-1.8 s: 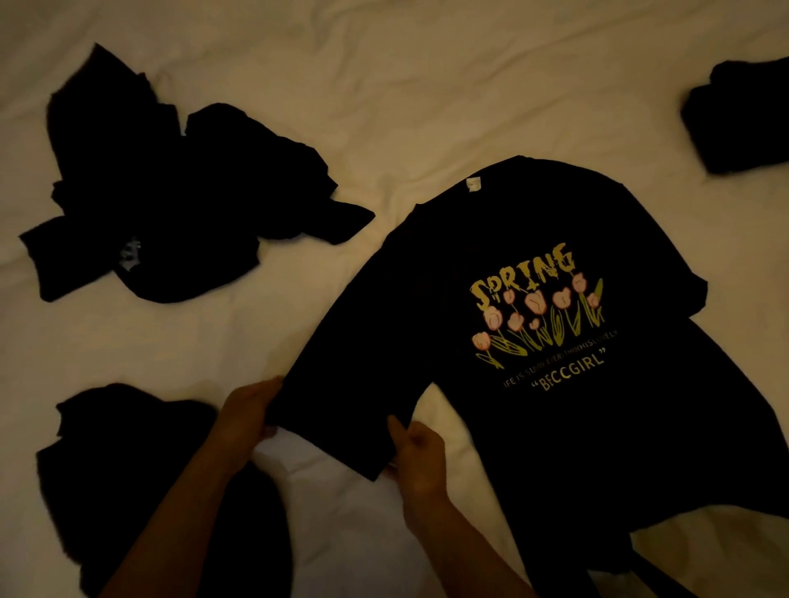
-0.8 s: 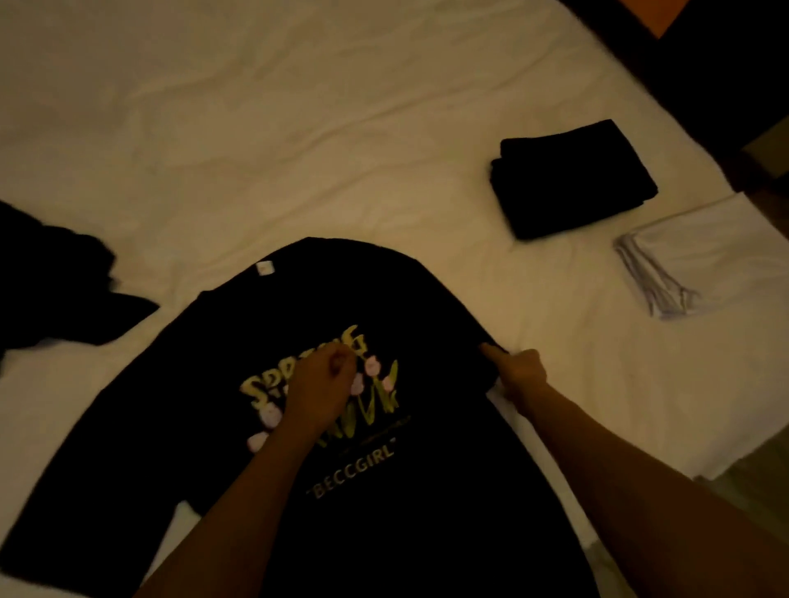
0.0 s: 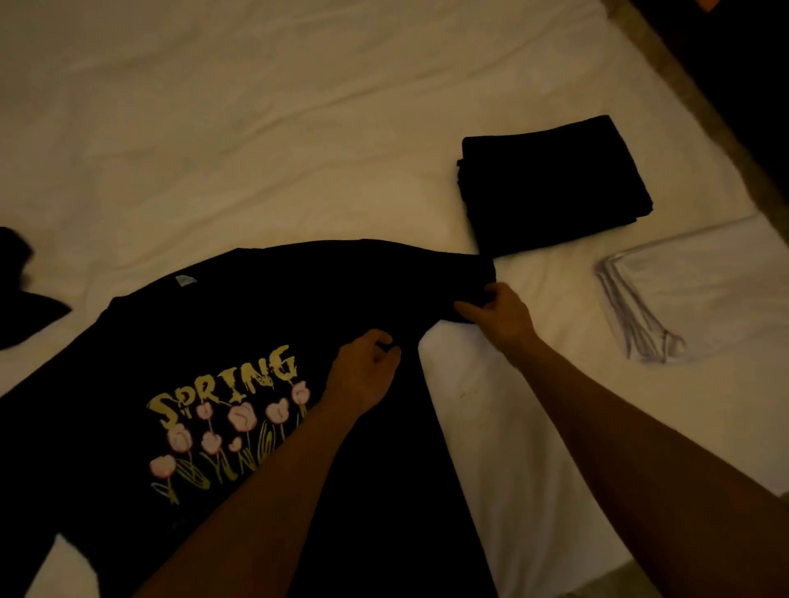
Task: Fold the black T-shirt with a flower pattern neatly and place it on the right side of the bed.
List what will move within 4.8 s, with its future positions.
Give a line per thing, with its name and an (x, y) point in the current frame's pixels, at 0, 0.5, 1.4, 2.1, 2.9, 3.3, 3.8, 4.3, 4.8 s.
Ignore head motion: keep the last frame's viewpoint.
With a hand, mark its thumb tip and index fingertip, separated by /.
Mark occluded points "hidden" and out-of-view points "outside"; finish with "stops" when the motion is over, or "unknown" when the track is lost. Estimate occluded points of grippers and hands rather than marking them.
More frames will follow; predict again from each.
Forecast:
black T-shirt with flower print: (259, 481) (259, 477) (262, 518) outside outside outside outside outside outside
left hand: (395, 345)/(391, 340) (375, 365)/(379, 362) outside outside outside outside outside outside outside
right hand: (457, 303)/(479, 291) (480, 228)/(482, 238) (441, 549)/(453, 540) outside outside outside outside outside outside

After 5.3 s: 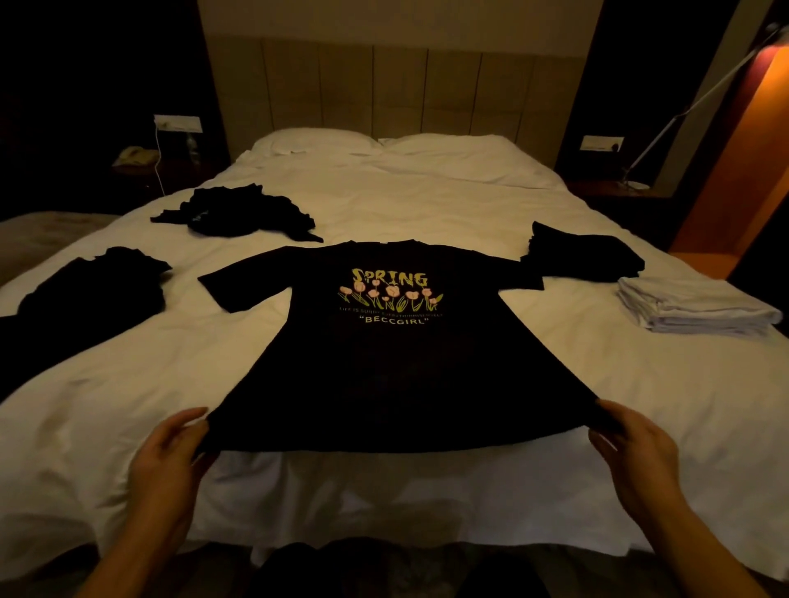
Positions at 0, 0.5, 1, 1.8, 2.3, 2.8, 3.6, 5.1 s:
black T-shirt with flower print: (397, 339) (398, 342) (391, 328) (373, 286) (371, 281) (365, 251) (414, 304) (431, 286)
left hand: (202, 427)/(208, 415) (235, 431)/(236, 432) (245, 300)/(242, 300) (213, 263)/(210, 264) (213, 262)/(218, 266) (257, 206)/(258, 203) (374, 262)/(371, 257) (479, 253)/(477, 250)
right hand: (610, 416)/(597, 407) (560, 424)/(560, 440) (359, 303)/(362, 299) (272, 280)/(278, 291) (238, 277)/(234, 280) (285, 257)/(285, 251) (368, 289)/(362, 285) (533, 276)/(528, 281)

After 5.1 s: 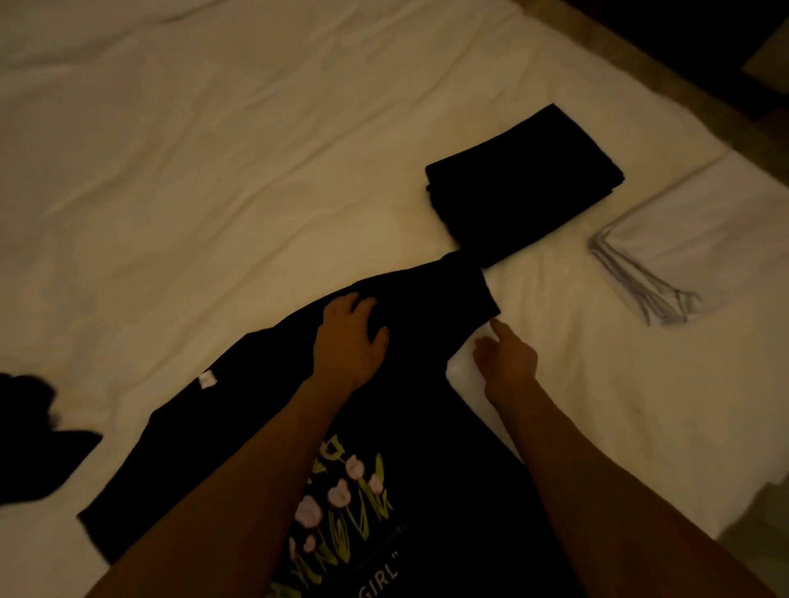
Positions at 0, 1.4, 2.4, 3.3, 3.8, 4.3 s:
black T-shirt with flower print: (364, 493) (394, 440) (336, 540) (343, 560) (348, 555) (321, 548)
left hand: (384, 326)/(370, 298) (441, 253)/(444, 249) (306, 353)/(320, 366) (280, 489)/(237, 485) (287, 521)/(243, 490) (124, 494)/(83, 517)
right hand: (485, 321)/(481, 329) (492, 319)/(488, 306) (401, 416)/(399, 408) (338, 460)/(350, 429) (324, 445)/(335, 438) (306, 318)/(328, 285)

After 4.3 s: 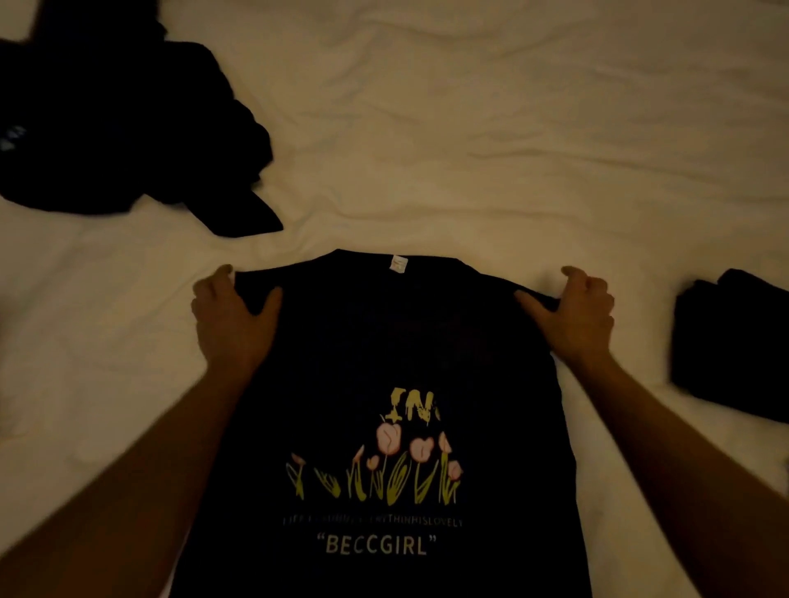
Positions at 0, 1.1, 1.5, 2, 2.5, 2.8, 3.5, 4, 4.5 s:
black T-shirt with flower print: (385, 475) (420, 386) (416, 377) (414, 371) (417, 367) (415, 385) (402, 455) (397, 472) (402, 469)
left hand: (280, 291)/(235, 276) (401, 283)/(385, 244) (401, 312)/(387, 275) (373, 208)/(352, 201) (366, 203)/(360, 196) (362, 228)/(358, 218) (313, 379)/(327, 364) (295, 418)/(309, 404) (310, 429)/(310, 406)
right hand: (521, 293)/(555, 282) (469, 325)/(488, 284) (450, 345)/(461, 304) (504, 255)/(529, 239) (525, 240)/(542, 246) (551, 254)/(569, 261) (533, 405)/(537, 391) (539, 444)/(536, 426) (519, 462)/(523, 440)

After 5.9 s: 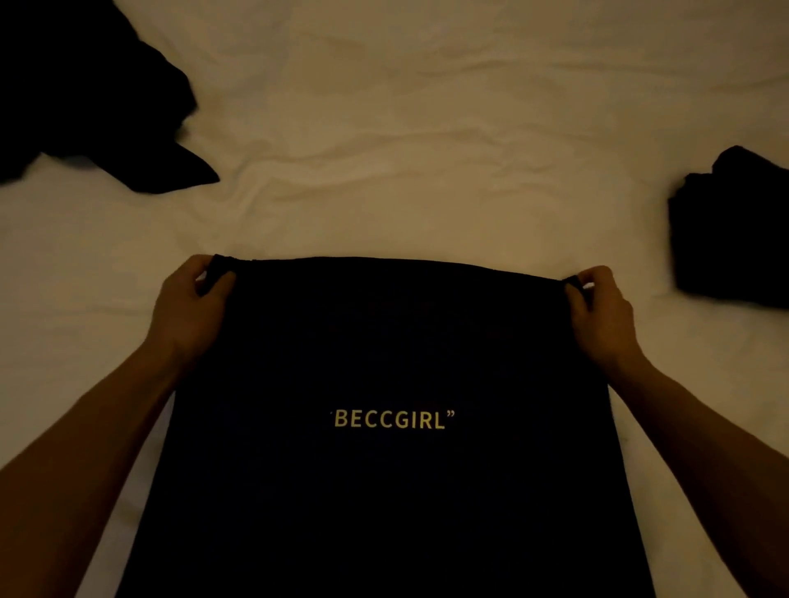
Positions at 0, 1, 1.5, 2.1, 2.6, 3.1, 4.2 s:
black T-shirt with flower print: (394, 438) (397, 394) (395, 398) (393, 385) (390, 383) (397, 396) (388, 392)
left hand: (232, 266)/(240, 261) (363, 247)/(347, 215) (265, 213)/(248, 258) (257, 181)/(252, 196) (317, 252)/(289, 216) (253, 279)/(261, 303) (246, 203)/(255, 189)
right hand: (572, 283)/(573, 284) (445, 247)/(481, 219) (556, 248)/(571, 279) (559, 221)/(574, 236) (536, 266)/(579, 260) (552, 296)/(555, 307) (571, 236)/(576, 233)

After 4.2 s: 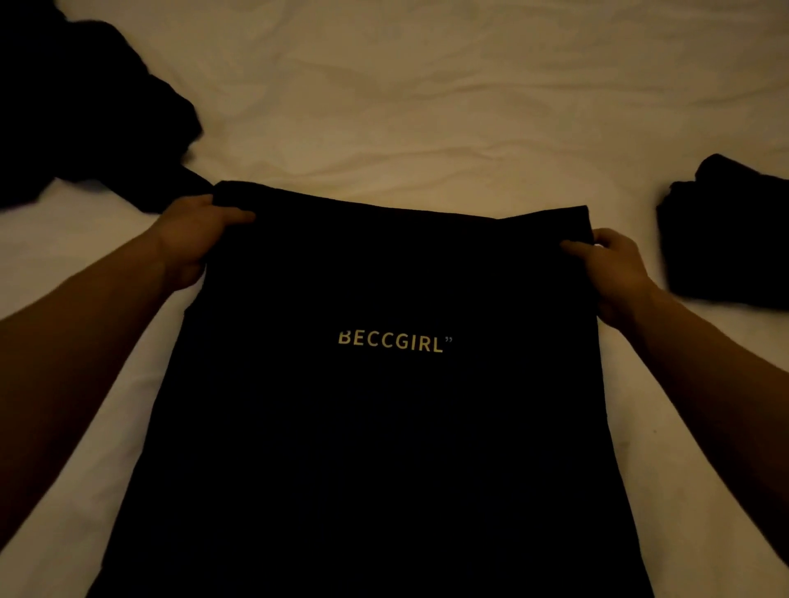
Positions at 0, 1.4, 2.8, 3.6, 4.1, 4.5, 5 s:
black T-shirt with flower print: (388, 401) (381, 488) (396, 494) (389, 463) stops
left hand: (248, 219)/(257, 207) (225, 307)/(201, 306) (268, 338)/(263, 335) (215, 302)/(215, 304) (354, 360)/(345, 313) (251, 369)/(222, 329) (175, 524)/(165, 518)
right hand: (562, 243)/(567, 240) (574, 343)/(587, 351) (525, 365)/(537, 346) (567, 311)/(579, 318) (444, 350)/(464, 305) (539, 360)/(568, 326) (591, 488)/(608, 483)

